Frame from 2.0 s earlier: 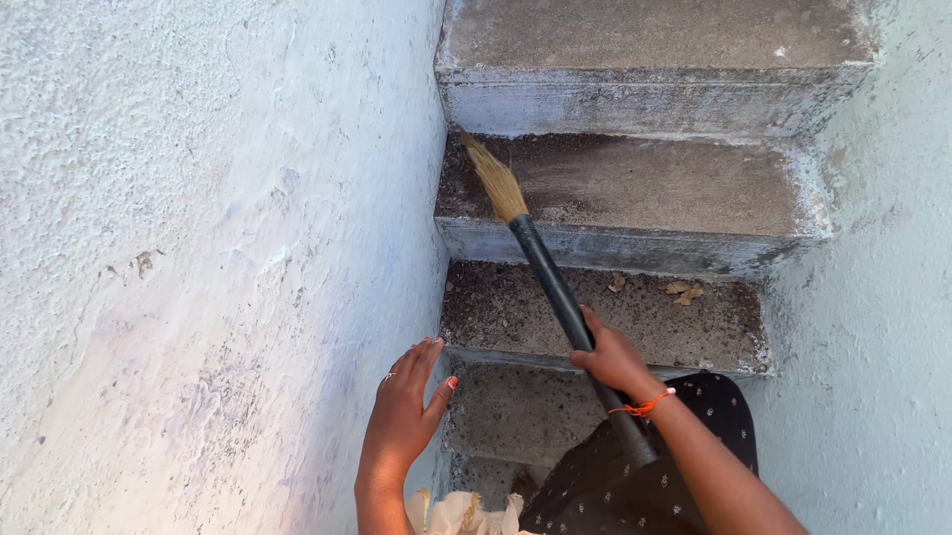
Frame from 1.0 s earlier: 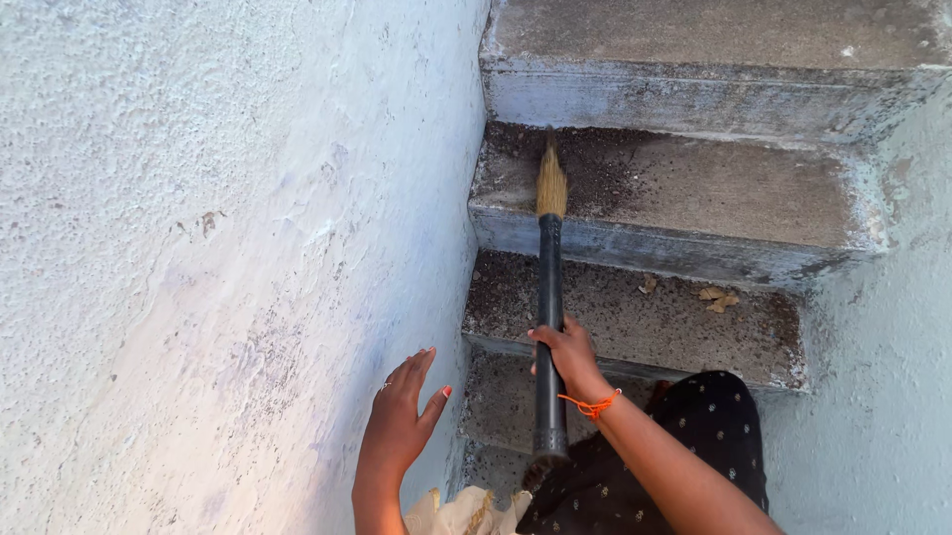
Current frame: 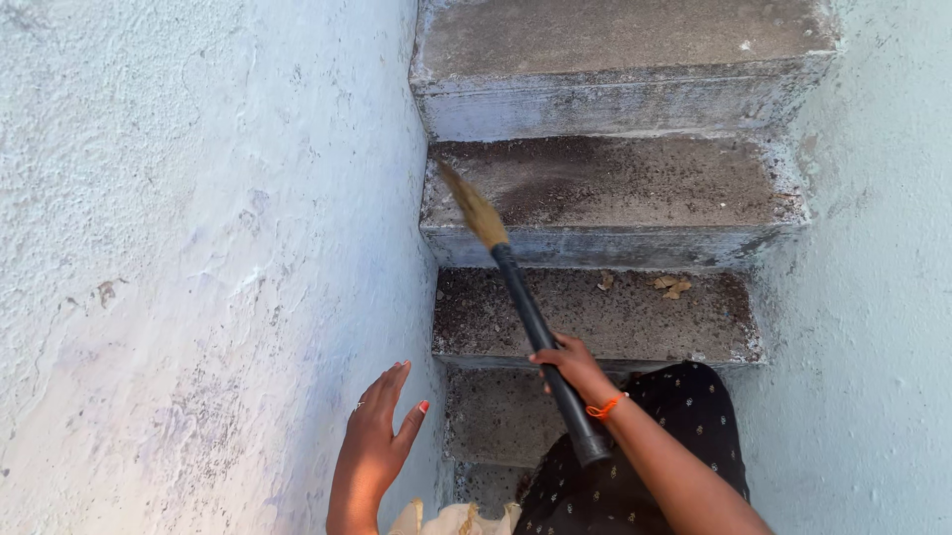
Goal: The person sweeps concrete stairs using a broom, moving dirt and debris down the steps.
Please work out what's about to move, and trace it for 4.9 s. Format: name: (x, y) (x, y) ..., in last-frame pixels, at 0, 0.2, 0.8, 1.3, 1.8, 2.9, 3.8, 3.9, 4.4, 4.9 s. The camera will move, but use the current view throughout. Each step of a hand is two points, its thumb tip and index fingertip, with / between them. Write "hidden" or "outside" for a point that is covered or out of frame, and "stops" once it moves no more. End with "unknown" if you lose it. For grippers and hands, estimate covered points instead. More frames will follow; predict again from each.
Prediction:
grass hand broom with black handle: (521, 300) (638, 280) (512, 254) (470, 267) (665, 244) (733, 275) (530, 190) (533, 197) (532, 199) (563, 127)
left hand: (422, 404)/(403, 365) (431, 400)/(411, 362) (408, 431)/(386, 392) (393, 453)/(368, 413) (394, 460)/(370, 418) (469, 399)/(451, 356) (475, 365)/(447, 334) (467, 368)/(438, 337) (455, 364)/(430, 330) (451, 362)/(427, 327)
right hand: (535, 354)/(539, 341) (626, 334)/(630, 327) (531, 292)/(532, 291) (477, 304)/(481, 305) (635, 253)/(631, 263) (713, 334)/(740, 303) (559, 238)/(555, 203) (576, 246)/(564, 190) (592, 232)/(560, 190) (608, 160)/(590, 120)

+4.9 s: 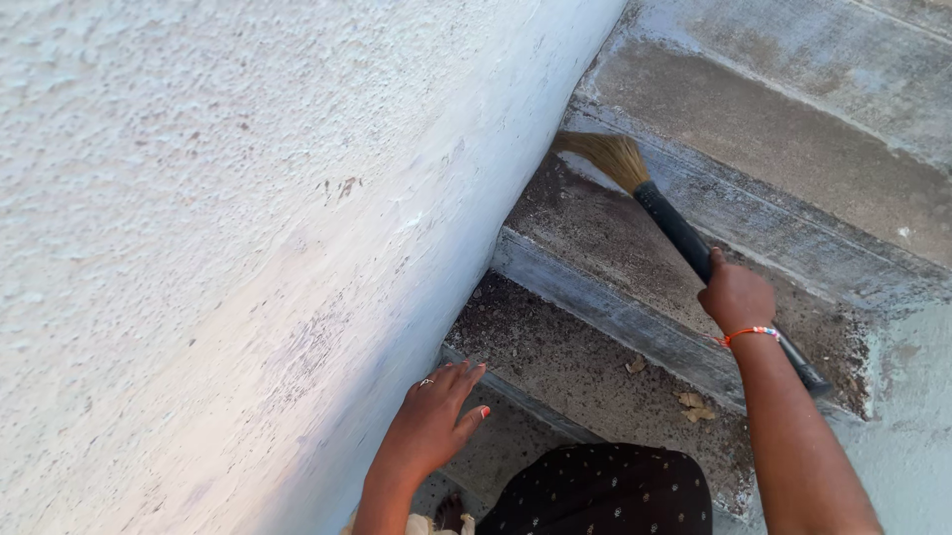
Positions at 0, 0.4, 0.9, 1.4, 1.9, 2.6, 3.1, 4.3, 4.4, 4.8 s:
grass hand broom with black handle: (686, 241) (682, 295) (630, 292) (727, 302) (623, 350) (549, 373) (662, 400) (568, 349) (619, 366) (742, 466)
left hand: (487, 413)/(477, 365) (497, 404)/(493, 359) (490, 408)/(489, 363) (495, 406)/(494, 360) (483, 413)/(486, 366) (498, 415)/(503, 366) (494, 424)/(496, 377) (453, 423)/(453, 377) (458, 425)/(461, 377) (513, 439)/(519, 391)
right hand: (715, 294)/(715, 248) (751, 316)/(695, 281) (655, 318)/(643, 283) (799, 336)/(753, 288) (656, 383)/(632, 337) (543, 429)/(545, 417) (627, 442)/(632, 440) (574, 405)/(585, 389) (612, 414)/(619, 406) (685, 469)/(688, 471)

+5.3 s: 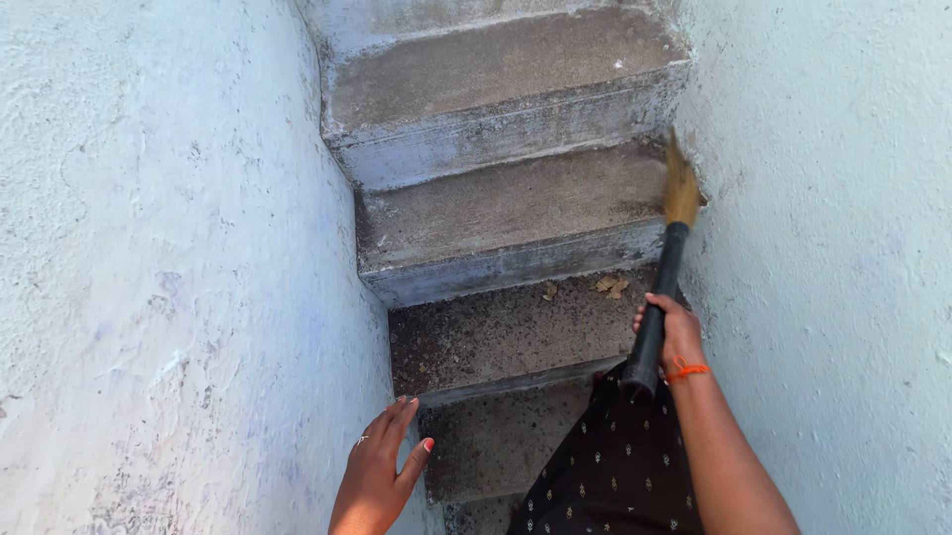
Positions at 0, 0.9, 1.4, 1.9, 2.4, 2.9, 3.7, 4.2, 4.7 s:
grass hand broom with black handle: (668, 267) (721, 309) (694, 309) (698, 274) (700, 267) (676, 240) (522, 324) (697, 304) (487, 325)
left hand: (427, 443)/(411, 402) (459, 421)/(445, 378) (467, 419)/(451, 378) (462, 420)/(446, 379) (476, 418)/(462, 379) (485, 413)/(471, 374) (441, 413)/(425, 376) (433, 414)/(417, 374) (413, 422)/(393, 386)
right hand: (646, 296)/(645, 303) (710, 371)/(742, 332) (688, 373)/(715, 328) (690, 333)/(714, 288) (689, 315)/(716, 279) (676, 301)/(698, 260) (586, 409)/(575, 350) (688, 365)/(703, 338) (529, 377)/(524, 320)

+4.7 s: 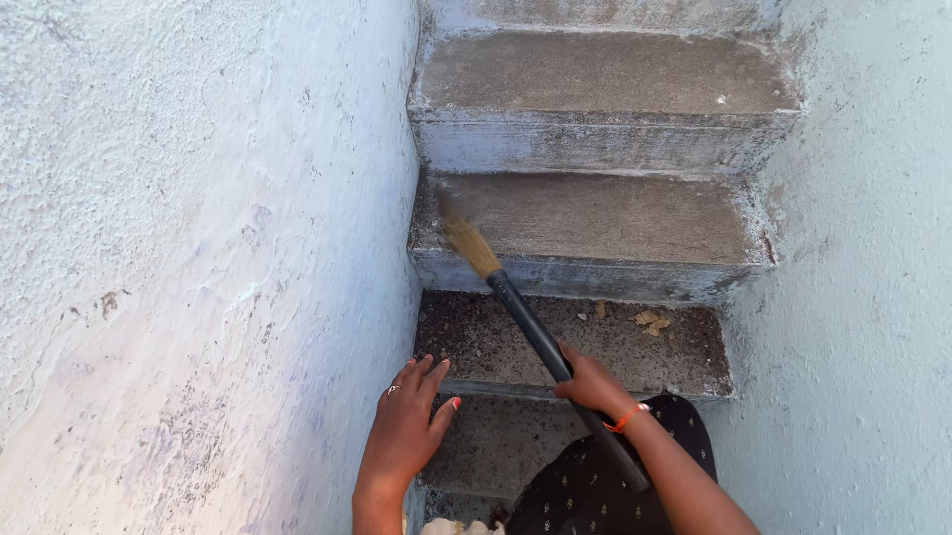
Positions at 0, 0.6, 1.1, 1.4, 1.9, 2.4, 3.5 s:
grass hand broom with black handle: (535, 331) (634, 303) (694, 336) (716, 368) (715, 312) (679, 281) (792, 363)
left hand: (456, 403)/(442, 364) (454, 408)/(441, 368) (450, 411)/(436, 374) (464, 409)/(453, 369) (501, 415)/(492, 374) (476, 429)/(469, 388) (507, 383)/(497, 344)
right hand: (566, 393)/(573, 337) (620, 364)/(653, 328) (687, 403)/(715, 359) (699, 437)/(736, 401) (693, 359)/(692, 356) (663, 320)/(663, 322) (768, 436)/(775, 422)

